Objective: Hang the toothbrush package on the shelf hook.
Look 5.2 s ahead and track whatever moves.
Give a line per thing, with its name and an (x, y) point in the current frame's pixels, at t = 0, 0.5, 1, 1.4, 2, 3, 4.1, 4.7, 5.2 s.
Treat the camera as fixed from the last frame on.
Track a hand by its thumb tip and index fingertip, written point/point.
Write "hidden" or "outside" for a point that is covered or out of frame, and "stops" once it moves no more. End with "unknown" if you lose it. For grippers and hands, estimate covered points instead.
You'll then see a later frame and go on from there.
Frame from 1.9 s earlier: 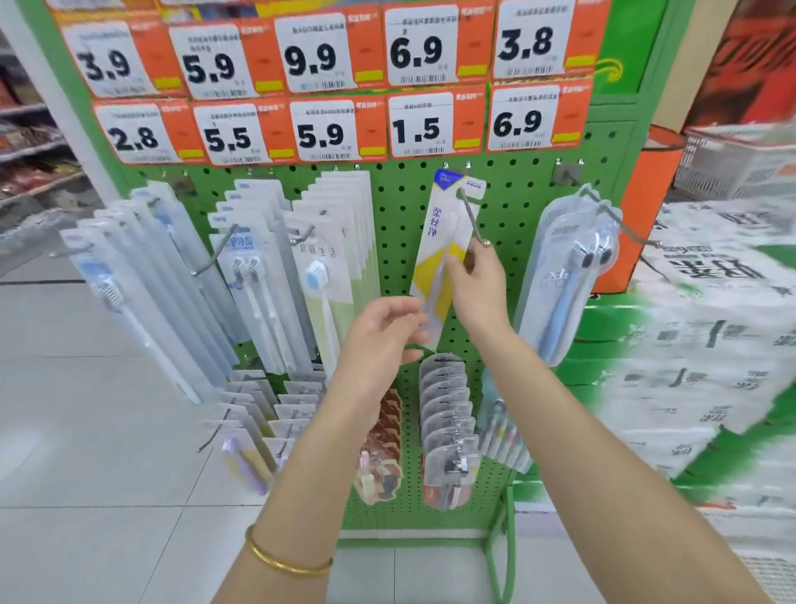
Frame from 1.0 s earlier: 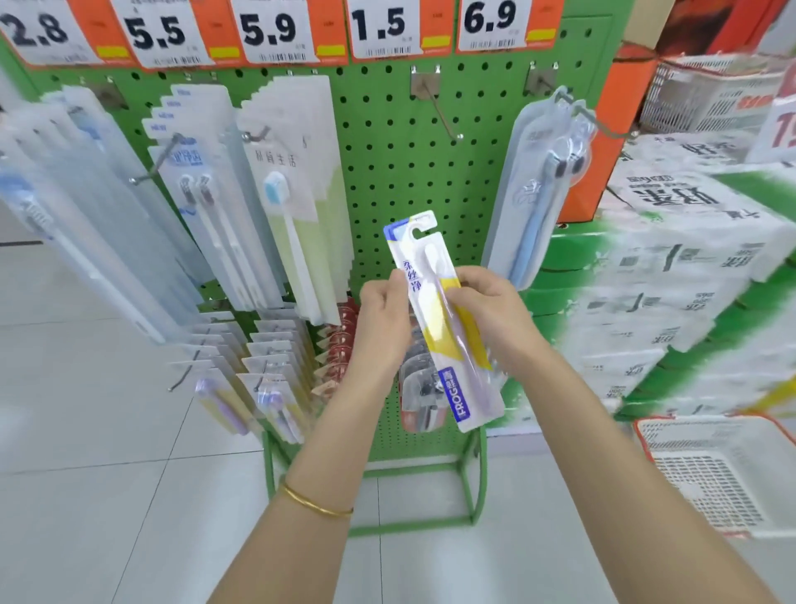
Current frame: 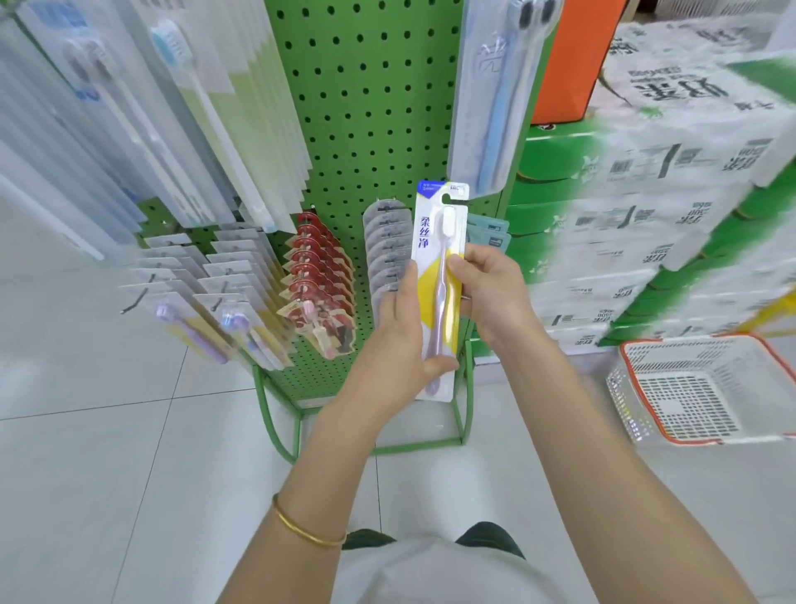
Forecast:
yellow and white single toothbrush package: (438, 289) (415, 262) (394, 279) (398, 295) (399, 167) (378, 65) (362, 74) stops
pale blue twin toothbrush package: (500, 81) (500, 81) (500, 81) (500, 81) (500, 81) (500, 81) (500, 81) (509, 85) (534, 127)
left hand: (457, 357)/(413, 259) (427, 376)/(404, 266) (406, 313)/(418, 307) (367, 194)/(371, 202) (374, 54)/(405, 49) (329, 25)/(331, 23) (456, 112)/(452, 82) (469, 99)/(454, 88) (466, 109)/(461, 100)
right hand: (448, 261)/(437, 263) (424, 244)/(408, 248) (409, 257)/(400, 243) (407, 269)/(395, 258) (369, 205)/(380, 174) (337, 58)/(392, 54) (516, 85)/(554, 57) (533, 90)/(530, 112) (564, 117)/(584, 141)

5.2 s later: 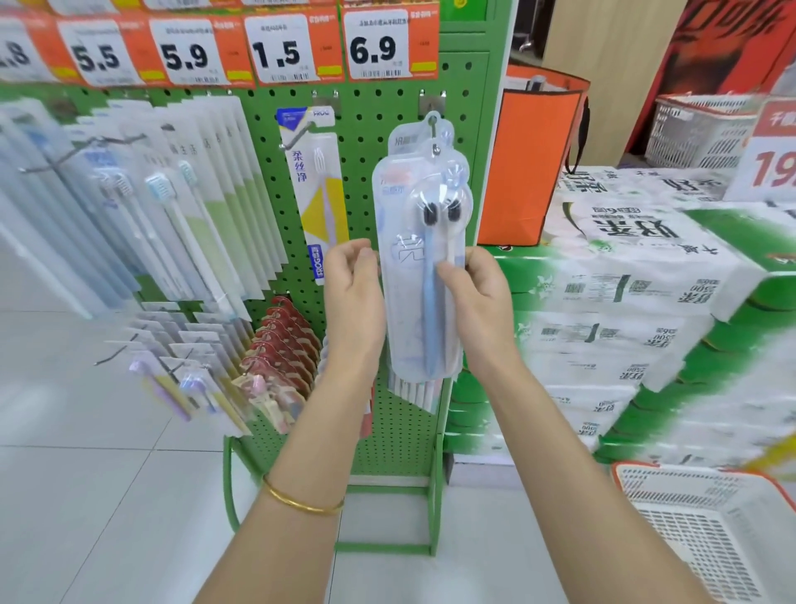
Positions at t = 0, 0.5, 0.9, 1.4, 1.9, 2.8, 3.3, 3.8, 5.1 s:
pale blue twin toothbrush package: (422, 264) (440, 342) (459, 428) (499, 405) (474, 396) (466, 420) (467, 378) (455, 301) (420, 211)
left hand: (363, 247)/(368, 238) (406, 300)/(424, 309) (445, 389)/(414, 367) (520, 461)/(478, 397) (480, 454)/(485, 397) (440, 311)/(436, 323) (429, 293)/(445, 309) (441, 249)/(444, 239) (395, 234)/(371, 208)
right hand: (440, 261)/(454, 281) (455, 330)/(456, 347) (469, 414)/(459, 416) (503, 394)/(506, 404) (505, 385)/(503, 369) (483, 406)/(474, 411) (474, 371)/(431, 397) (443, 314)/(459, 308) (406, 236)/(459, 206)

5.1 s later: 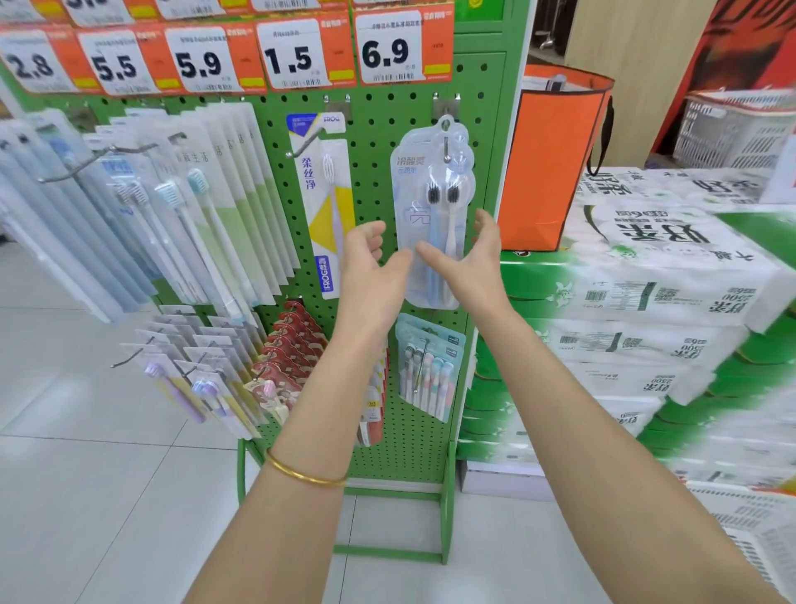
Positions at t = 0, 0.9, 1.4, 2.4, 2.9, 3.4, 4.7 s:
pale blue twin toothbrush package: (432, 218) (436, 242) (445, 277) (442, 283) (442, 270) (435, 219) (437, 201)
pale blue twin toothbrush package: hidden hidden (436, 282) (365, 296) (344, 301) (352, 306) (501, 410)
left hand: (404, 243)/(381, 216) (394, 241)/(375, 216) (384, 231)/(390, 225) (342, 253)/(358, 262) (302, 261)/(326, 281) (314, 270)/(334, 283) (536, 438)/(500, 379)
right hand: (417, 244)/(473, 212) (412, 253)/(433, 233) (419, 281)/(439, 259) (425, 291)/(421, 263) (431, 264)/(422, 259) (416, 211)/(419, 217) (515, 384)/(493, 387)

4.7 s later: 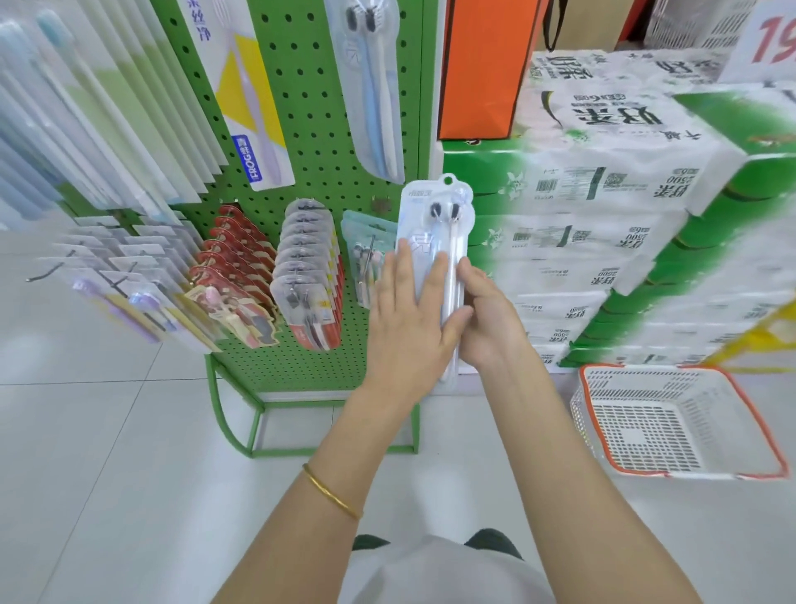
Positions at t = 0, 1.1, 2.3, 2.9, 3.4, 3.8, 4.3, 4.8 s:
pale blue twin toothbrush package: (433, 276) (399, 266) (371, 216) (356, 123) (355, 94) (358, 80) (361, 86) (361, 86)
teal five-toothbrush package: (368, 255) (368, 255) (368, 255) (368, 255) (368, 255) (368, 255) (368, 255) (347, 241)
left hand: (468, 302)/(438, 256) (422, 282)/(418, 262) (318, 85)/(365, 111) (324, 37)/(343, 46) (308, 87)/(295, 84) (330, 129)/(317, 116) (355, 259)/(351, 239) (335, 282)/(336, 265)
right hand: (453, 260)/(435, 269) (427, 269)/(417, 265) (356, 243)/(375, 229) (361, 160)/(398, 159) (351, 119)/(388, 123) (350, 117)/(392, 121) (416, 257)/(429, 240) (398, 258)/(401, 271)

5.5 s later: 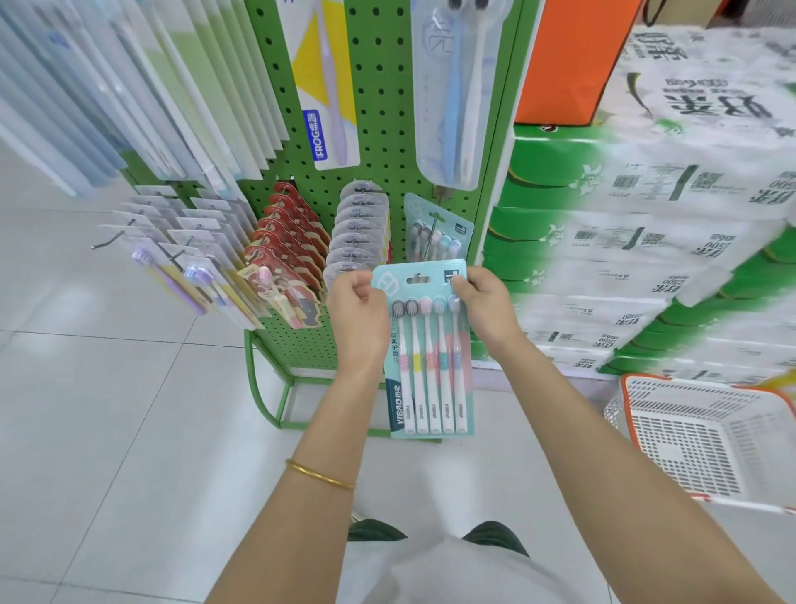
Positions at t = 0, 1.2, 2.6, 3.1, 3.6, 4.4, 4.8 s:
teal five-toothbrush package: (425, 350) (714, 390) (635, 400) (568, 382) (619, 380) (444, 337) (430, 317)
left hand: (370, 288)/(373, 275) (545, 345)/(518, 293) (489, 282)/(478, 273) (457, 255)/(439, 257) (447, 239)/(465, 248) (391, 287)/(386, 266) (387, 287)/(379, 254)
right hand: (456, 276)/(450, 289) (571, 280)/(557, 283) (526, 317)/(521, 297) unknown

